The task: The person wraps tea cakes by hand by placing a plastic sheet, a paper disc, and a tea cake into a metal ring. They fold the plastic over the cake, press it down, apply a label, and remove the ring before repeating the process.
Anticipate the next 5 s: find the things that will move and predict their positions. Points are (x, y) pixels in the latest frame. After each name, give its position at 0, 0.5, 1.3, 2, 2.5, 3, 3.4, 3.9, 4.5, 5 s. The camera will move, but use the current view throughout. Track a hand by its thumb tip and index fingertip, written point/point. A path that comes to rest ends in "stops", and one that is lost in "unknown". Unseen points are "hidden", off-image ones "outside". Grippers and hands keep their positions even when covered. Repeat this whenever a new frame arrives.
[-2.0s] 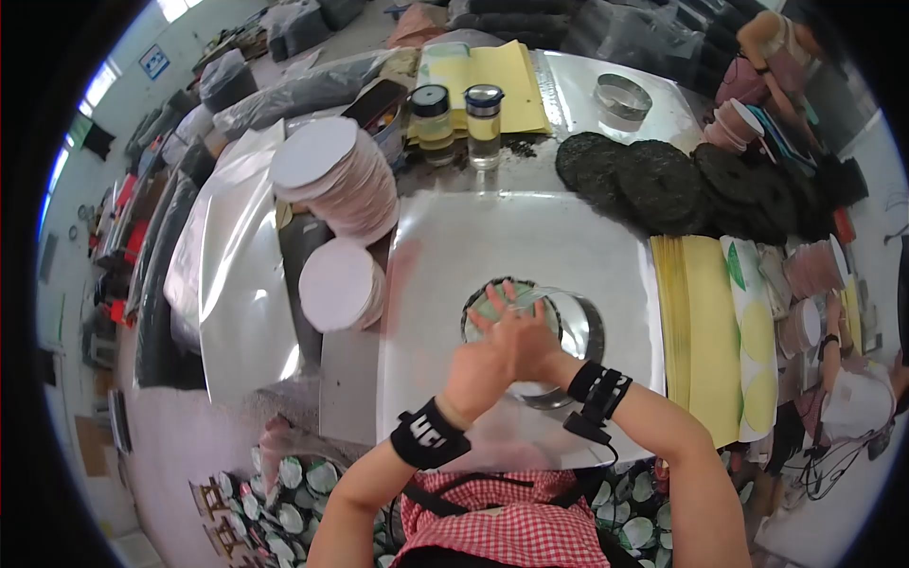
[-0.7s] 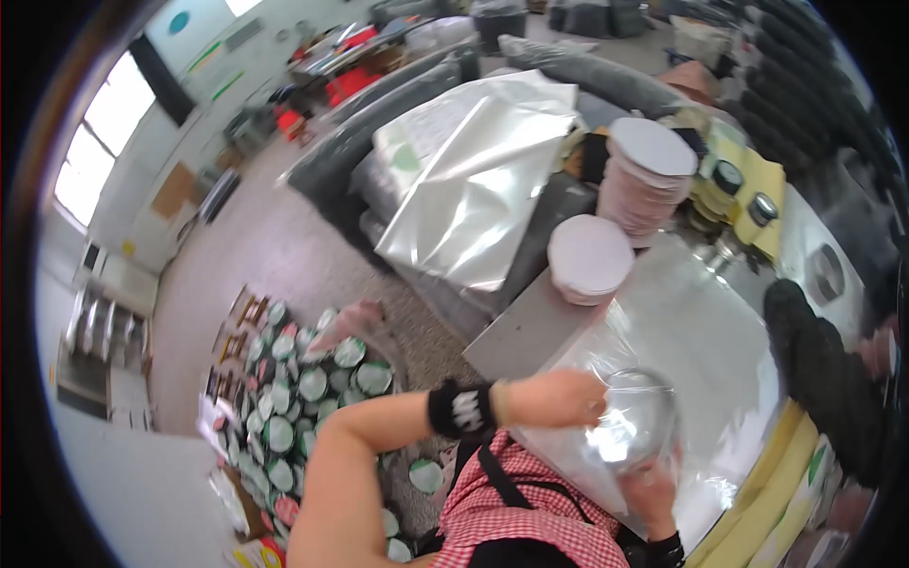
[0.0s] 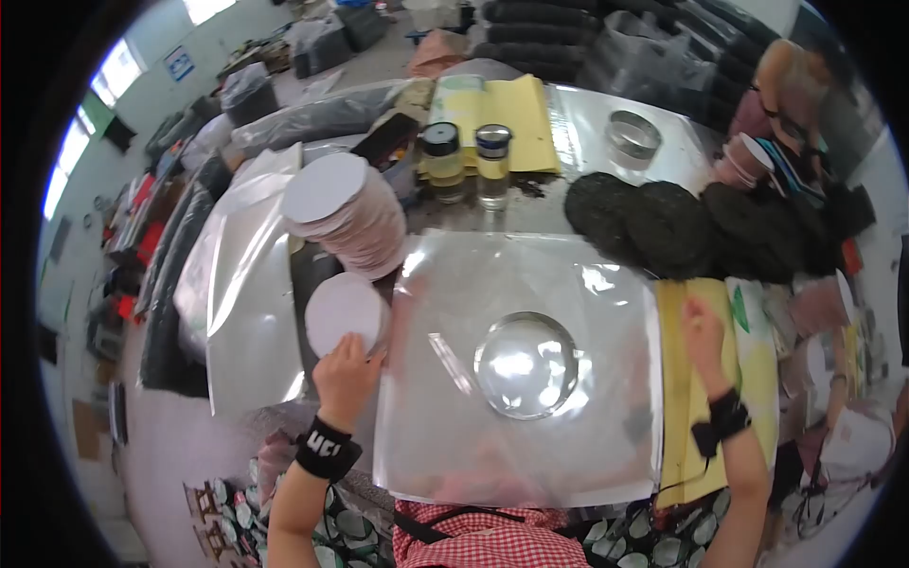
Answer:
dark round tea cake: (665, 223) (686, 228) (665, 341) (631, 355) (609, 354) (620, 354) (642, 341) (528, 363) stops
white paper disc: (344, 314) (341, 310) (341, 316) (339, 320) (281, 365) (337, 319) (531, 365) hidden hidden hidden
left hand: (374, 351)/(356, 333) (372, 325)/(350, 316) (365, 315)/(335, 315) (369, 359)/(353, 329) outside (341, 363)/(340, 350) (514, 405)/(521, 391) (511, 401)/(518, 327) (506, 465)/(504, 436) (487, 420)/(465, 372)
right hand: (684, 309)/(689, 303) (705, 261)/(709, 264) (693, 381)/(693, 374) (668, 389)/(669, 384) (652, 387)/(652, 379) (663, 391)/(663, 385) (676, 381)/(672, 373) (543, 395)/(557, 334) (533, 387)/(541, 342) (530, 394)/(543, 337)

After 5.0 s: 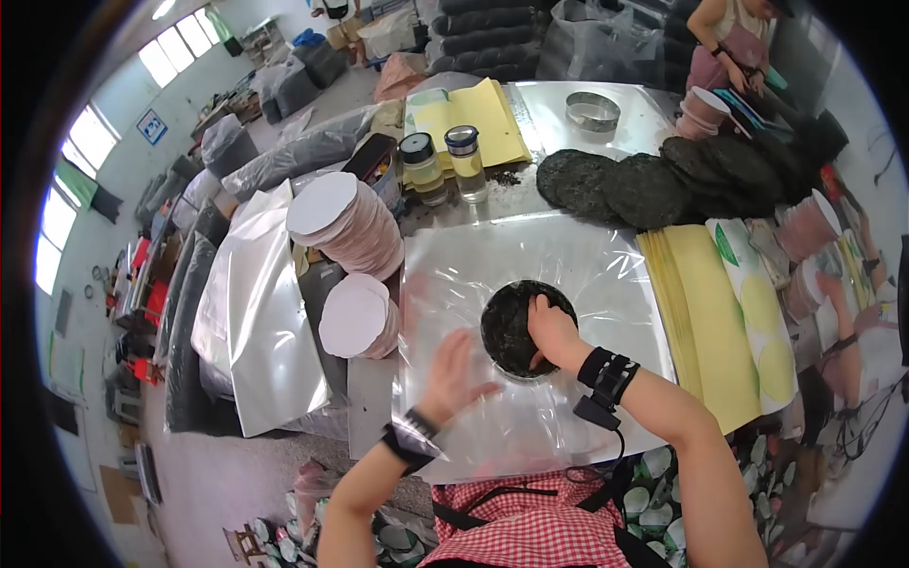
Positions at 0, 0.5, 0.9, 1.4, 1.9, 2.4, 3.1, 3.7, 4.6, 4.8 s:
clear plastic sheet: (528, 337) (534, 339) (518, 344) (527, 350) (508, 354) (503, 363) (519, 359) (516, 358) (527, 350) (523, 356)
round green and white label: hidden hidden hidden hidden hidden (733, 244) (729, 242) (728, 242) (520, 337) (521, 339)
left hand: (500, 384)/(471, 341) (545, 381)/(521, 360) (500, 329)/(474, 292) (513, 328)/(495, 294) (542, 364)/(536, 317) (547, 362)/(545, 322) (535, 359)/(546, 323) (535, 360)/(541, 322) (513, 352)/(508, 319) (476, 353)/(472, 336)
right hand: (539, 359)/(539, 303) (659, 341)/(648, 326) (527, 335)/(520, 309) (520, 345)/(504, 324) (545, 341)/(547, 336) (718, 258)/(721, 254) (718, 259)/(722, 258) (719, 264)/(720, 258) (505, 357)/(505, 304) (496, 370)/(486, 326)

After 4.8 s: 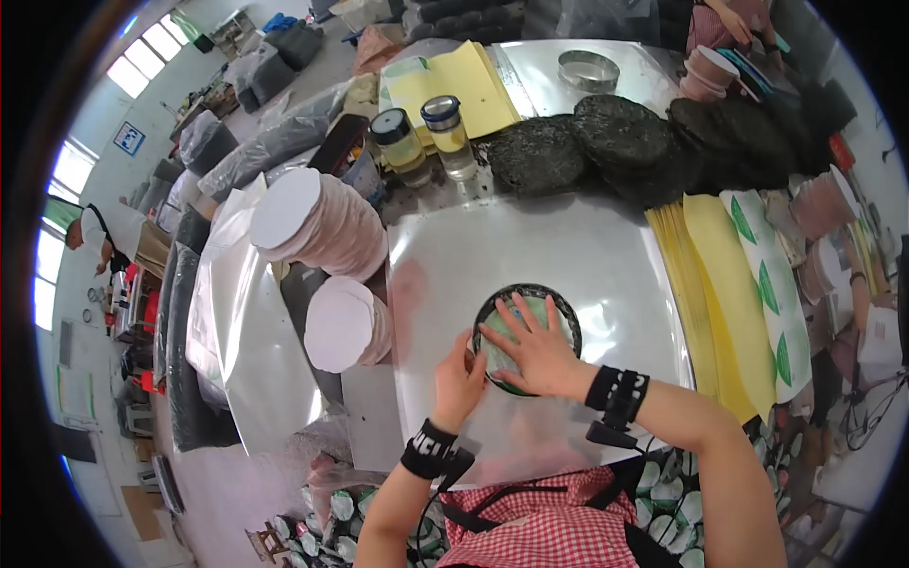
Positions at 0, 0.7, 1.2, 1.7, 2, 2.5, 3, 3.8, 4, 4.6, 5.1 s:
metal ring: (527, 341) (521, 405) (476, 490) (527, 331) stops
dark round tea cake: hidden hidden hidden hidden hidden (642, 145) (540, 284) (525, 329) (530, 333) (521, 344) (524, 330)
clear plastic sheet: hidden (534, 349) (533, 342) (530, 331) (530, 331) (530, 331) (530, 331) (530, 331) (532, 344) (526, 343) (530, 328)
white paper disc: (339, 324) (339, 324) (339, 324) (335, 322) (335, 325) (532, 327) (517, 348) hidden hidden hidden hidden
left hand: (475, 356)/(469, 337) (453, 454)/(448, 444) (422, 445)/(420, 441) (358, 358)/(343, 345) (353, 354)/(347, 344) (527, 382)/(538, 367) (492, 387)/(491, 382) (515, 362)/(506, 298) (468, 346)/(448, 312) (539, 401)/(517, 339) (512, 348)/(508, 324)
right hand: (497, 375)/(483, 327) (538, 426)/(529, 385) (528, 504)/(526, 477) (594, 491)/(582, 481) (614, 213)/(611, 180) (602, 147)/(606, 136) (581, 351)/(563, 342) (540, 331)/(537, 293) (539, 365)/(536, 294) (571, 331)/(581, 302) (562, 348)/(613, 283)

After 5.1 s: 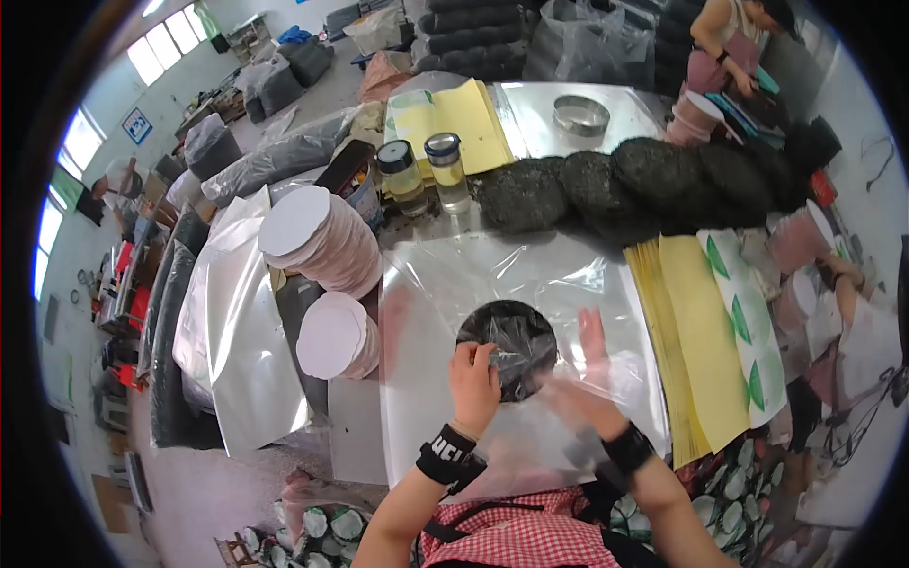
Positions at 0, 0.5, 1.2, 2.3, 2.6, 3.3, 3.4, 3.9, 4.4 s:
metal ring: (506, 351) (506, 351) (506, 351) (506, 351) (506, 351) (506, 351) (506, 359) (561, 397) (508, 357)
dark round tea cake: (506, 349) (511, 347) (511, 351) (527, 358) (514, 357) (507, 352) (506, 354) (383, 540) hidden
clear plastic sheet: (511, 348) (513, 326) (512, 345) (531, 358) (514, 357) (507, 351) (506, 354) (383, 540) hidden
clear plastic sheet: hidden hidden hidden hidden hidden hidden hidden (509, 362) (531, 368)
round green and white label: hidden hidden hidden (786, 386) (735, 324) (506, 353) (505, 354) (383, 540) hidden
left hand: (493, 369)/(491, 347) (515, 354)/(505, 321) (508, 369)/(501, 329) (523, 385)/(515, 333) (525, 386)/(526, 343) (455, 367)/(453, 344) (459, 371)/(455, 347) (521, 434)/(515, 398) (415, 459)/(410, 454)
right hand: (540, 368)/(588, 311) (564, 284)/(565, 277) (514, 366)/(512, 358) (795, 416)/(793, 412) (687, 383)/(698, 371) (483, 383)/(472, 339) (481, 389)/(467, 351) (511, 387)/(505, 373) (709, 367)/(708, 357)

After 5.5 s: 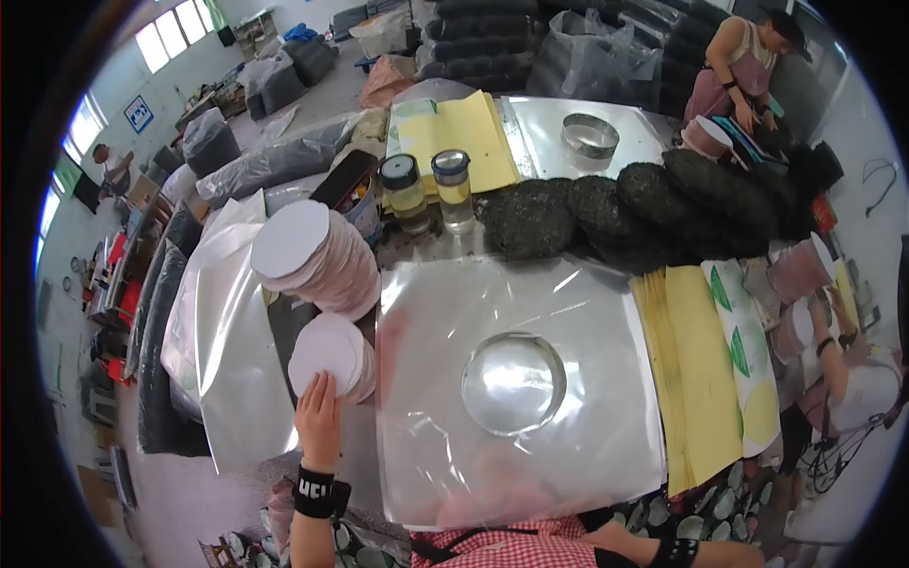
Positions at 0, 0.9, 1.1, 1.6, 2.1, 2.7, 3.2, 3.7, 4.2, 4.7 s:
dark round tea cake: (530, 219) (513, 372) (511, 391) (513, 380) (514, 390) (510, 401) (518, 409) (532, 403) (522, 405) (522, 405)
clear plastic sheet: (516, 386) (516, 386) (516, 386) (516, 386) (518, 401) (517, 402) (521, 395) (525, 393) (523, 401) (523, 405)
left hand: (342, 401)/(332, 385) (501, 456)/(510, 445) (496, 423)/(498, 392) (498, 413)/(496, 357) (474, 534)/(482, 526) (524, 460)/(504, 427) (484, 410)/(463, 379) (519, 412)/(489, 378) (537, 429)/(530, 381) (539, 429)/(527, 382)
right hand: (576, 535)/(565, 528) (557, 410)/(540, 385) (537, 433)/(534, 386) (519, 386)/(522, 349) (491, 428)/(480, 376) (658, 410)/(661, 396) (500, 419)/(503, 396) (552, 404)/(521, 405) (538, 408)/(539, 404) (735, 367)/(739, 355)

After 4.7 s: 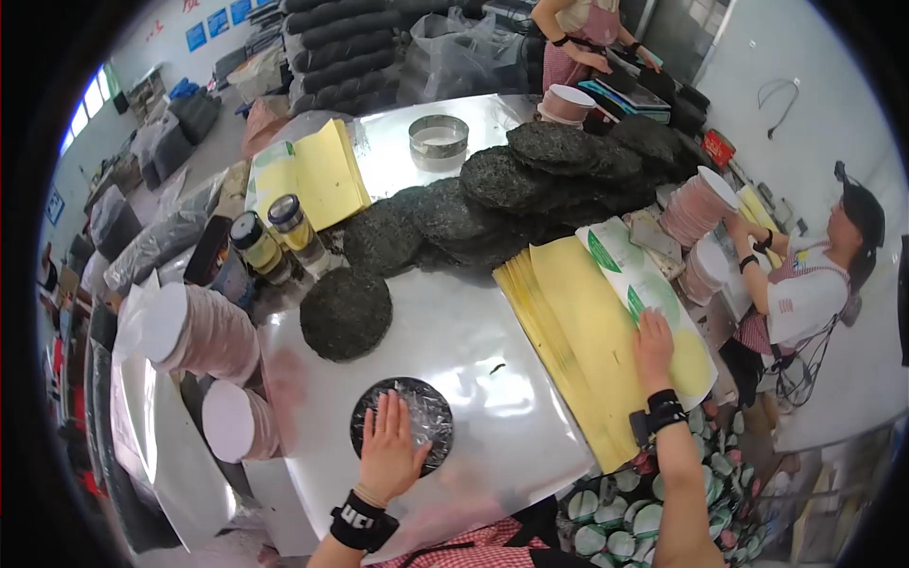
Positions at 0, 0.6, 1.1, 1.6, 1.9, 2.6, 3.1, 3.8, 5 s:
metal ring: (402, 427) (402, 427) (402, 427) (434, 446) (415, 492) (393, 549) (387, 408) stops
dark round tea cake: (402, 427) (401, 428) (394, 434) (394, 427) (342, 547) hidden hidden hidden hidden
dark round tea cake: (345, 314) (345, 314) (345, 314) (345, 314) (345, 314) (345, 314) (345, 314) (334, 309) (388, 403)
clear plastic sheet: (402, 427) (399, 430) (392, 435) (392, 429) (340, 549) hidden hidden hidden hidden
clear plastic sheet: hidden hidden hidden hidden (364, 435) (396, 423) (394, 412) stops
white paper disc: (227, 420) (227, 420) (227, 420) (227, 420) (227, 420) (227, 420) (227, 420) (344, 405) hidden
round green and white label: (653, 301) (479, 411) (380, 439) (383, 431) (334, 550) hidden hidden hidden hidden
left hand: (427, 446)/(400, 404) (432, 448)/(406, 406) (400, 451)/(386, 410) (405, 471)/(391, 435) (392, 514)/(368, 483) (347, 545)/(341, 540) (287, 490)/(274, 474) (349, 461)/(347, 449) (397, 455)/(373, 415)
right hand: (638, 328)/(640, 314) (487, 433)/(494, 388) (390, 440)/(383, 385) (385, 459)/(363, 422) (381, 487)/(367, 465) (448, 559)/(438, 536) (466, 511)/(452, 495) (374, 299)/(386, 286) (406, 413)/(389, 366)

